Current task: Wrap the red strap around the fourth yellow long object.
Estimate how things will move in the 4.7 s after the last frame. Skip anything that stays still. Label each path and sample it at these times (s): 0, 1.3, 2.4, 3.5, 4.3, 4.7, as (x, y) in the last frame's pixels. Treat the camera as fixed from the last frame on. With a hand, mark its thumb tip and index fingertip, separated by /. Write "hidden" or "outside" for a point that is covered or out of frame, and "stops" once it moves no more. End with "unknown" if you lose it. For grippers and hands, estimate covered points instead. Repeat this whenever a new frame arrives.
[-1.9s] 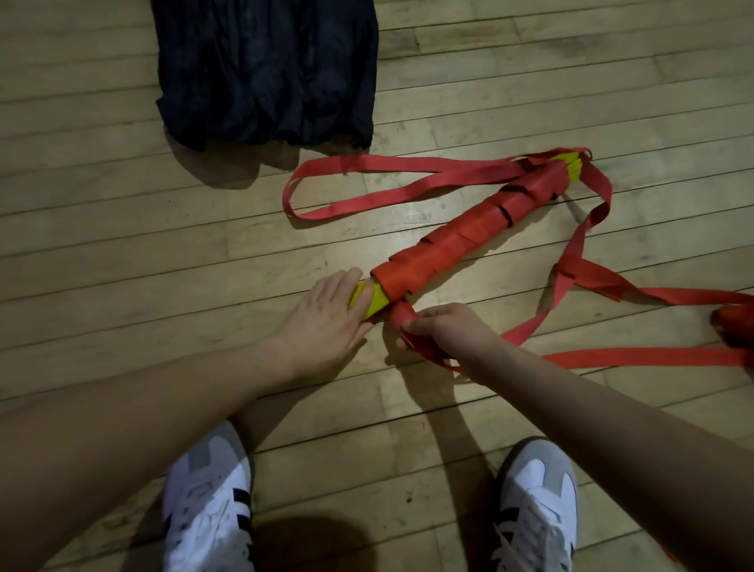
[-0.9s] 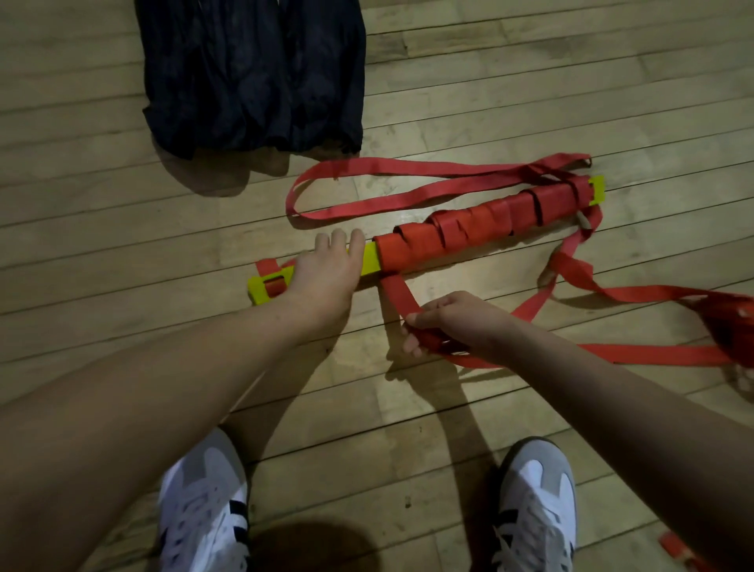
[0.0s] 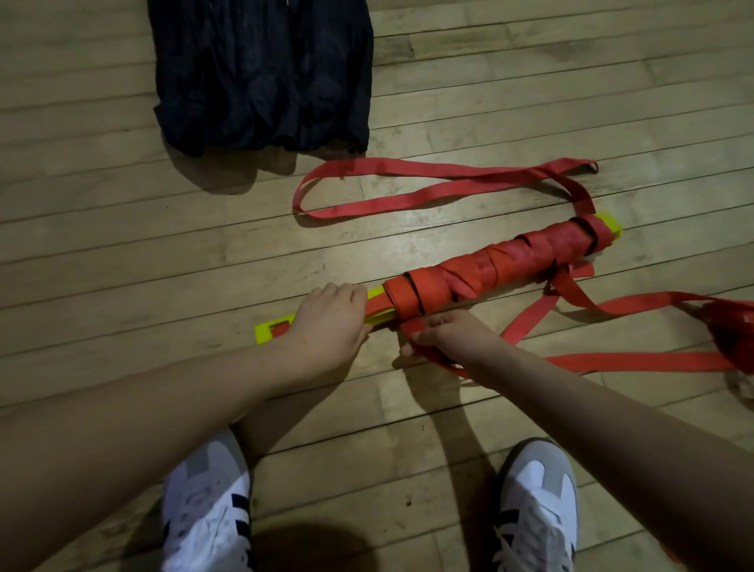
bundle of long yellow slats: (442, 281) (430, 271) (432, 261) (412, 226) (417, 241) (397, 212)
long red strap: (415, 326) (400, 317) (397, 310) (401, 294) (403, 309) (405, 316)
left hand: (372, 317)/(363, 274) (341, 341)/(347, 308) (365, 305)/(355, 256) (342, 271)/(333, 219) (354, 288)/(346, 261) (334, 263)/(327, 242)
right hand: (417, 340)/(407, 343) (403, 325)/(390, 329) (392, 305)/(383, 315) (412, 306)/(400, 311) (415, 321)/(409, 331) (403, 335)/(406, 348)

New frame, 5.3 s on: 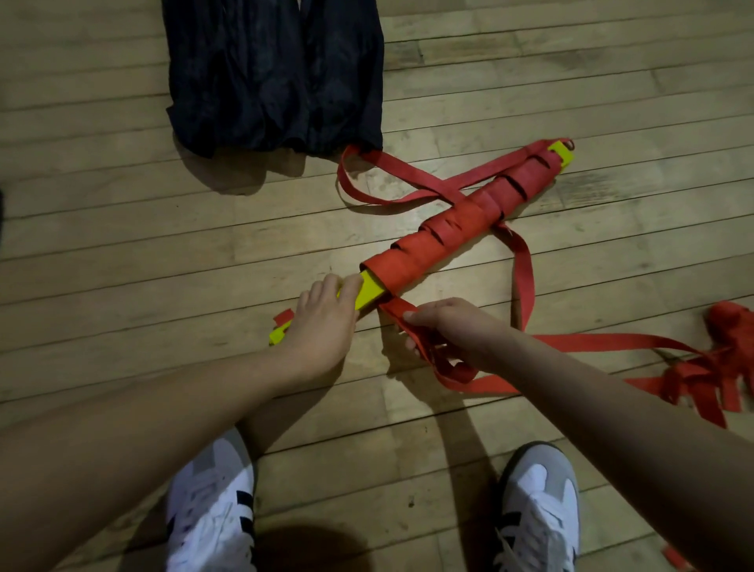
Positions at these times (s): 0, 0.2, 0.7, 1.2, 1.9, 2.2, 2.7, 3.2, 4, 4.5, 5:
bundle of long yellow slats: (424, 250) (423, 237) (435, 262) (441, 265) (433, 254) (431, 258) (437, 263) (450, 265) (448, 271) (429, 215) (436, 237)
long red strap: (405, 314) (405, 317) (404, 318) (405, 324) (402, 318) (412, 326) (413, 323) (409, 328) (401, 324) (395, 283) (403, 300)
left hand: (354, 308)/(356, 274) (348, 287)/(346, 241) (342, 322)/(349, 284) (379, 306)/(371, 275) (354, 317)/(342, 277) (373, 322)/(360, 281) (379, 316)/(364, 291) (361, 301)/(367, 271) (359, 303)/(346, 275) (355, 263)/(342, 222) (362, 291)/(355, 254)
right hand: (405, 316)/(400, 331) (405, 323)/(402, 338) (405, 324)/(400, 334) (408, 329)/(404, 336) (403, 336)/(403, 334) (409, 346)/(411, 341) (413, 342)/(417, 338) (404, 356)/(404, 356) (397, 336)/(396, 348) (386, 299)/(390, 306) (401, 308)/(393, 321)

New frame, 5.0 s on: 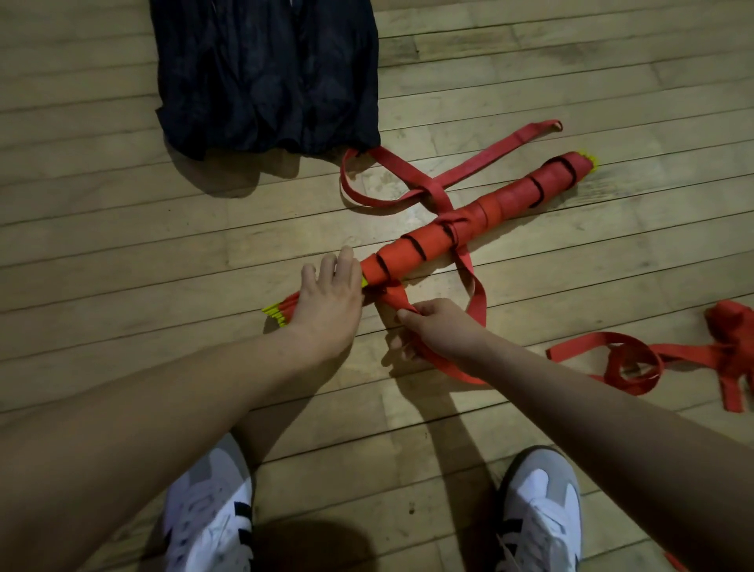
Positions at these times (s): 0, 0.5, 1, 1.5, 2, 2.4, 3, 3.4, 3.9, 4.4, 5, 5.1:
bundle of long yellow slats: (434, 239) (442, 259) (436, 235) (411, 192) (401, 205) (422, 232) (428, 253) (433, 255) (429, 252) (383, 197) (393, 203) (397, 209)
long red strap: (401, 304) (406, 320) (406, 307) (408, 318) (395, 282) (402, 306) (405, 303) (402, 307) (398, 298) (368, 256) (368, 273) (373, 277)
left hand: (360, 296)/(352, 257) (351, 316)/(363, 275) (364, 288)/(349, 251) (340, 266)/(322, 232) (346, 253)/(317, 207) (353, 295)/(343, 262) (369, 312)/(348, 268) (364, 320)/(351, 274) (366, 314)/(344, 285) (338, 258)/(318, 235) (349, 270)/(311, 250) (347, 278)/(315, 257)
right hand: (399, 313)/(391, 326) (404, 337)/(401, 345) (397, 318)/(400, 335) (414, 363)/(404, 354) (393, 287)/(387, 310) (405, 308)/(392, 326) (397, 307)/(393, 318) (385, 307)/(387, 325) (385, 298)/(389, 323) (359, 262)/(363, 268) (366, 285)/(366, 286) (370, 288)/(368, 289)

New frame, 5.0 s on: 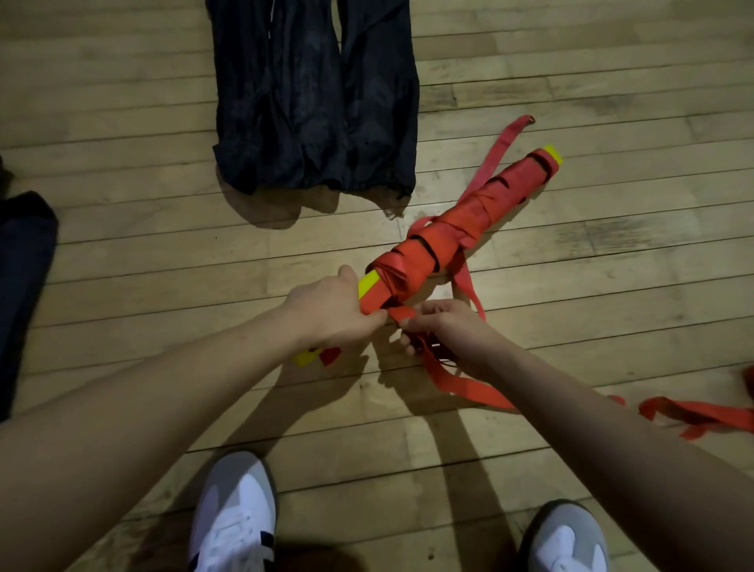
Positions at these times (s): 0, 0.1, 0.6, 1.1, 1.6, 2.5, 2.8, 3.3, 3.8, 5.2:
bundle of long yellow slats: (431, 248) (435, 253) (425, 260) (432, 279) (408, 257) (393, 240) (397, 249) (406, 253) (420, 265) (392, 232)
long red strap: (403, 314) (407, 318) (392, 334) (400, 337) (386, 329) (382, 322) (386, 325) (391, 328) (393, 336) (368, 323)
left hand: (384, 309)/(348, 287) (382, 317)/(351, 294) (356, 320)/(342, 290) (372, 342)/(356, 304) (353, 321)/(331, 287) (343, 326)/(319, 298) (361, 332)/(328, 304) (360, 333)/(336, 298) (367, 355)/(338, 307) (328, 306)/(310, 265)
right hand: (400, 325)/(400, 327) (403, 329)/(402, 330) (386, 354)/(394, 355) (383, 347)/(407, 349) (380, 352)/(380, 349) (379, 327)/(372, 340) (384, 324)/(375, 346) (391, 319)/(376, 342) (370, 345)/(373, 363) (367, 336)/(363, 337)

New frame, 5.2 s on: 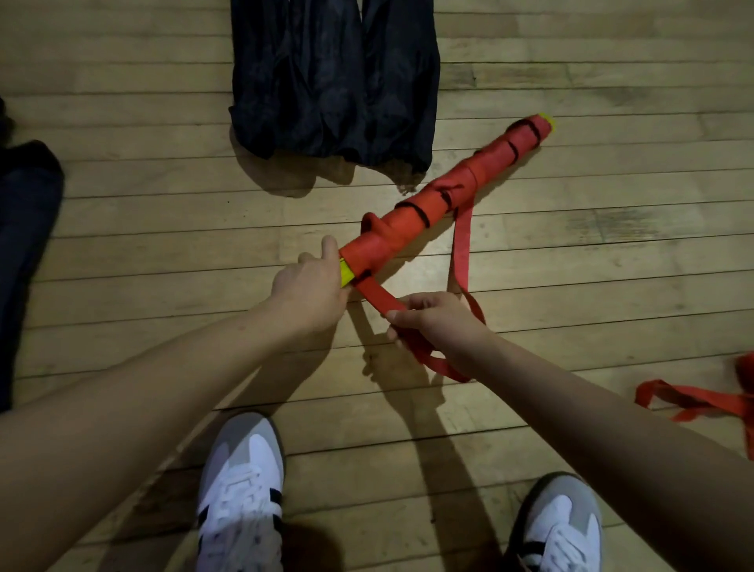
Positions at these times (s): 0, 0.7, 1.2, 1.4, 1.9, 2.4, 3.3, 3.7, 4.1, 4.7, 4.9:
bundle of long yellow slats: (415, 216) (429, 234) (433, 243) (443, 248) (437, 248) (438, 254) (443, 265) (412, 240) (422, 248) (440, 259) (438, 258)
long red strap: (389, 304) (391, 322) (387, 319) (390, 318) (386, 321) (388, 314) (387, 325) (374, 312) (371, 310) (389, 314) (387, 315)
left hand: (347, 286)/(330, 244) (360, 317)/(342, 282) (345, 312)/(341, 261) (362, 319)/(343, 277) (349, 313)/(338, 285) (353, 320)/(351, 282) (348, 318)/(333, 275) (345, 311)/(311, 279) (321, 305)/(320, 262) (357, 332)/(348, 291) (356, 322)/(343, 277)
right hand: (387, 317)/(383, 318) (382, 346)/(377, 329) (382, 327)/(378, 335) (383, 324)/(378, 329) (385, 326)/(389, 336) (381, 316)/(391, 327) (387, 329)/(398, 334) (377, 320)/(386, 319) (373, 310)/(379, 322) (387, 310)/(385, 322) (393, 316)/(385, 325)

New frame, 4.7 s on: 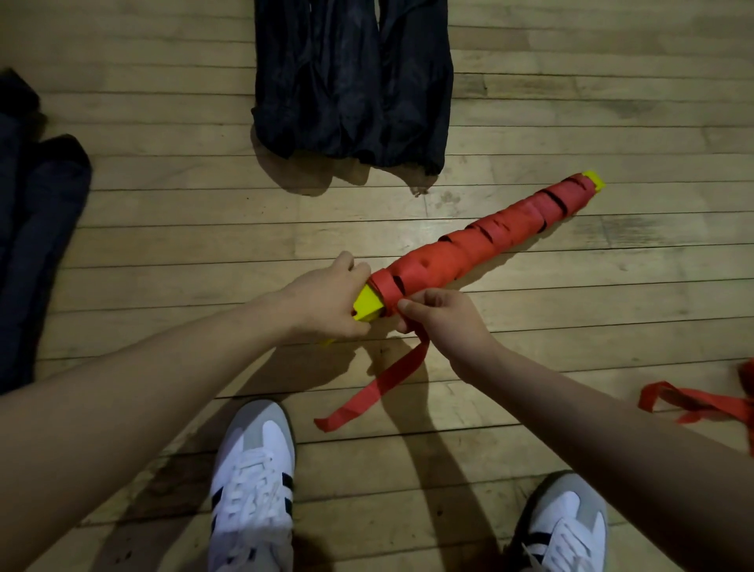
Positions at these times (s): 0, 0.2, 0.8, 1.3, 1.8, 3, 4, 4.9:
bundle of long yellow slats: (452, 256) (451, 255) (428, 217) (434, 224) (438, 234) (460, 254) (466, 262) (469, 267)
long red strap: (403, 307) (401, 308) (401, 292) (395, 297) (401, 302) (406, 319) (399, 318) (395, 285)
left hand: (370, 324)/(363, 285) (369, 315)/(359, 271) (366, 290)/(356, 257) (360, 294)/(355, 256) (372, 310)/(356, 273) (379, 312)/(362, 274) (369, 307)/(368, 267) (385, 319)/(360, 282)
right hand: (401, 303)/(399, 315) (407, 310)/(398, 317) (405, 296)/(400, 305) (399, 302)/(398, 310) (401, 302)/(399, 314) (409, 318)/(411, 337) (402, 320)/(405, 334) (401, 334)/(392, 280)

